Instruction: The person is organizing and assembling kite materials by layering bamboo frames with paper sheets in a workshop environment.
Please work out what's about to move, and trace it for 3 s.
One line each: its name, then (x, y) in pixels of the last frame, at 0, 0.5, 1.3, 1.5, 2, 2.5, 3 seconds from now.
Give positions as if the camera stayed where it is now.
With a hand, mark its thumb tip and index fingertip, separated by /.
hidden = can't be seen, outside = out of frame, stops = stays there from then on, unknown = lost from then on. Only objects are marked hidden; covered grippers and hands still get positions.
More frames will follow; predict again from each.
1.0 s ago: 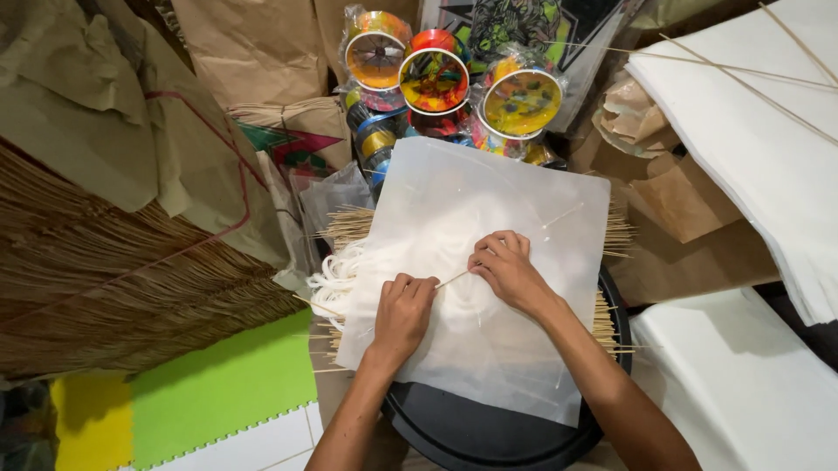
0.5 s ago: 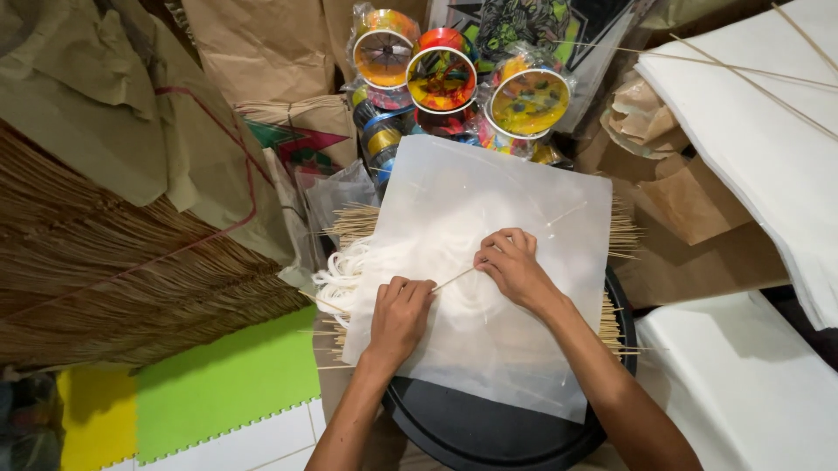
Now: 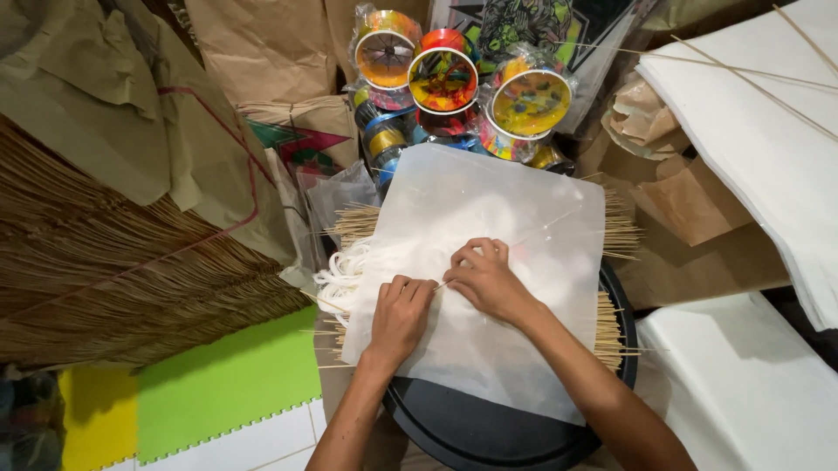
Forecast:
left hand: (432, 291)/(436, 288) (430, 292)/(434, 290) (393, 309)/(402, 303) (381, 316)/(390, 309) (359, 327)/(363, 323) (362, 331)/(360, 325) (369, 322)/(363, 319)
right hand: (450, 285)/(451, 283) (443, 286)/(445, 285) (447, 280)/(452, 281) (447, 278)/(452, 279) (452, 277)/(455, 277) (422, 297)/(415, 290) (386, 305)/(388, 307)

